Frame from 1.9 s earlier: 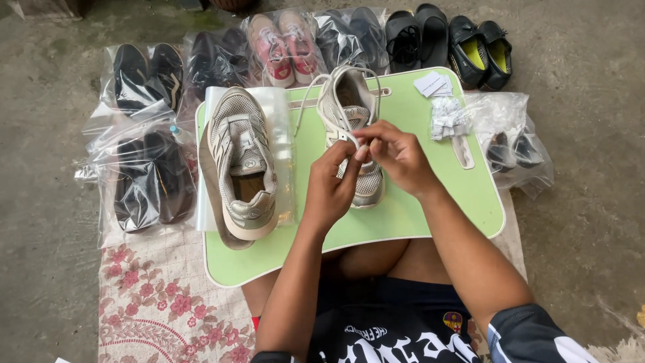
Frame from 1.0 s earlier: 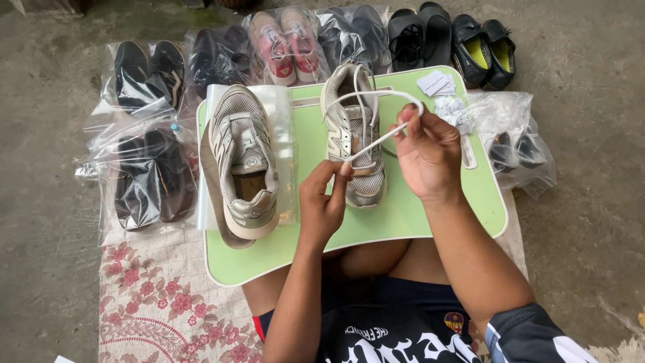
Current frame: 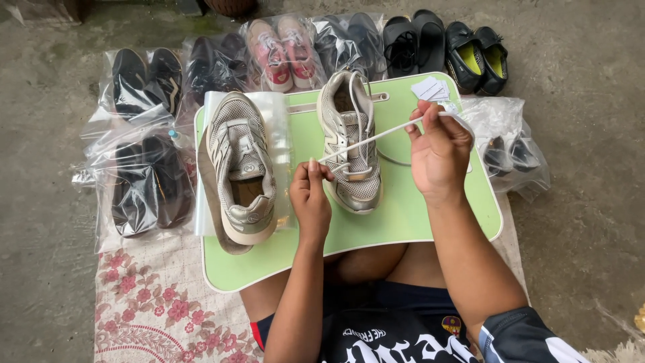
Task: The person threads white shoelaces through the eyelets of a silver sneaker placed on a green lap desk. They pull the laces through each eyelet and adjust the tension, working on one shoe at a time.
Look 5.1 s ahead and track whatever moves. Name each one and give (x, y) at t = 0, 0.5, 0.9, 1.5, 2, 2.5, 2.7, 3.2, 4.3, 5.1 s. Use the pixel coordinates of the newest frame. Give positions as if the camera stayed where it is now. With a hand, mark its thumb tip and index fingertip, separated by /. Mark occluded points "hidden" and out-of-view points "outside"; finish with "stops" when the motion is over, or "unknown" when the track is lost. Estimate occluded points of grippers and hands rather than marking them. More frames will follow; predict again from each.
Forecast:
white shoelace: (373, 138) (373, 142) (365, 156) (361, 165) (359, 169) (353, 157) (357, 157) (374, 155) (360, 151) (347, 153)
left hand: (311, 162)/(326, 175) (349, 168)/(328, 139) (350, 159)/(354, 170) (343, 164)/(330, 139) (334, 163)/(338, 162) (354, 160)/(357, 163) (359, 164)/(361, 169) (372, 175)/(374, 173) (352, 144)/(358, 142) (331, 144)/(336, 138)
right hand: (431, 112)/(423, 110) (397, 129)/(390, 123) (383, 140)/(379, 136) (359, 157)/(358, 156) (368, 155)/(369, 141) (358, 164)/(364, 156) (361, 157)/(366, 153) (379, 137)/(379, 141) (357, 161)/(354, 158) (355, 165)/(357, 168)

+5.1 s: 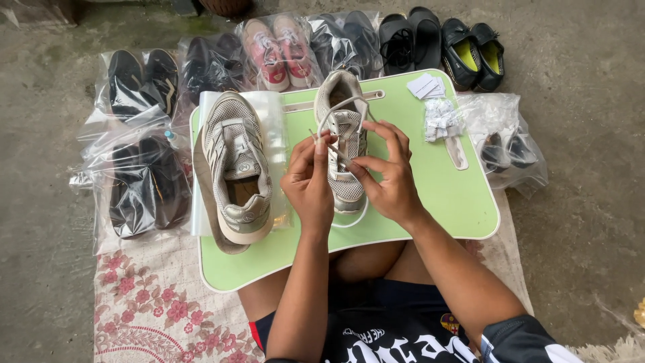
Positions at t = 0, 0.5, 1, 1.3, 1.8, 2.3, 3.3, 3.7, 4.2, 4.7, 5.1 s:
white shoelace: (341, 151) (340, 158) (341, 154) (329, 150) (339, 150) (361, 169) (360, 158) (358, 164) stops
left hand: (323, 143)/(328, 136) (302, 142)/(304, 132) (310, 150)/(318, 139) (284, 148)/(293, 137) (286, 149)/(294, 137) (344, 150)/(354, 151) (354, 164)/(367, 169) (359, 168)/(367, 166) (362, 169)/(370, 165) (350, 168)/(361, 170) (354, 167)/(366, 172)
right hand: (348, 164)/(351, 166) (360, 166)/(361, 164) (350, 162)/(351, 165) (378, 158)/(380, 163) (407, 162)/(409, 169) (386, 153)/(376, 139) (363, 159)/(361, 146) (361, 160)/(362, 148) (357, 162)/(361, 156) (358, 161)/(361, 136) (362, 164)/(360, 152)

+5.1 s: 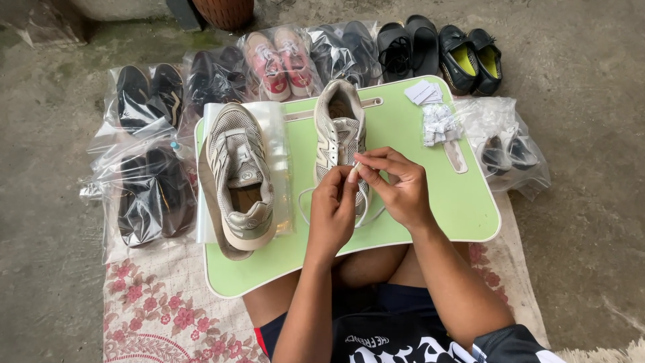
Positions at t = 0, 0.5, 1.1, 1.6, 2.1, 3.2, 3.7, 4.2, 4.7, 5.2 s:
white shoelace: (356, 169) (354, 171) (362, 164) (361, 163) (365, 163) (368, 160) (373, 159) (368, 166) (363, 159) (346, 142)
left hand: (351, 172)/(363, 177) (351, 173)/(364, 179) (352, 174)/(360, 185) (351, 171)/(365, 181) (358, 174)/(371, 178) (350, 174)/(363, 185) (359, 175)/(368, 182) (359, 175)/(373, 181) (350, 165)/(363, 176) (338, 155)/(355, 167)
right hand: (359, 170)/(357, 158) (359, 169)/(355, 165) (381, 143)/(381, 146) (361, 165)/(351, 162) (366, 159)/(356, 163) (398, 132)/(374, 141) (387, 128)/(378, 128) (366, 144)/(356, 152) (350, 157)/(349, 169) (344, 141)/(337, 158)

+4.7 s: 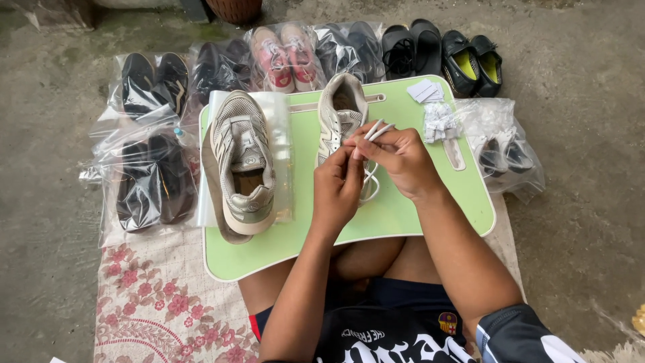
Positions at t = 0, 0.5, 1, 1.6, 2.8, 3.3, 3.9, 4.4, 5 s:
white shoelace: (367, 146) (351, 128) (359, 123) (357, 92) (346, 98) (350, 101) (344, 104) (351, 100) (346, 116)
left hand: (354, 152)/(367, 163) (343, 141)/(358, 154) (351, 136)/(365, 145) (343, 118)/(356, 131) (341, 109)/(354, 117) (344, 99)/(360, 111) (335, 92)/(349, 107) (346, 91)/(359, 104) (342, 166)/(340, 134)
right hand: (354, 143)/(353, 155) (350, 125)/(342, 143) (358, 105)/(358, 112) (362, 63)/(353, 69) (357, 124)/(347, 122) (346, 151)/(346, 154) (342, 159)/(341, 164) (339, 159)/(340, 158) (341, 144)/(338, 148)

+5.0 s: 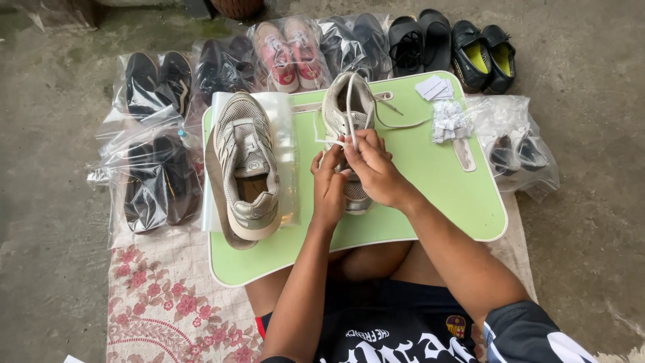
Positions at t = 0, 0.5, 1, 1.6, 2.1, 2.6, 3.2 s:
white shoelace: (351, 119) (367, 129) (344, 121) (358, 108) (343, 115) (342, 133) (369, 142)
silver mesh sneaker: (350, 142) (350, 142) (350, 142) (349, 153) (347, 155) (348, 152) (348, 158)
left hand: (347, 170)/(345, 137) (362, 164)/(364, 181) (352, 159)/(361, 174) (371, 117)/(382, 139) (356, 118)/(363, 131) (355, 170)/(367, 174) (345, 181)/(355, 194)
right hand: (346, 148)/(343, 152) (370, 83)/(357, 97) (399, 83)/(349, 119) (358, 170)/(347, 161) (347, 164)/(343, 178) (357, 163)/(347, 169) (391, 112)/(382, 123)

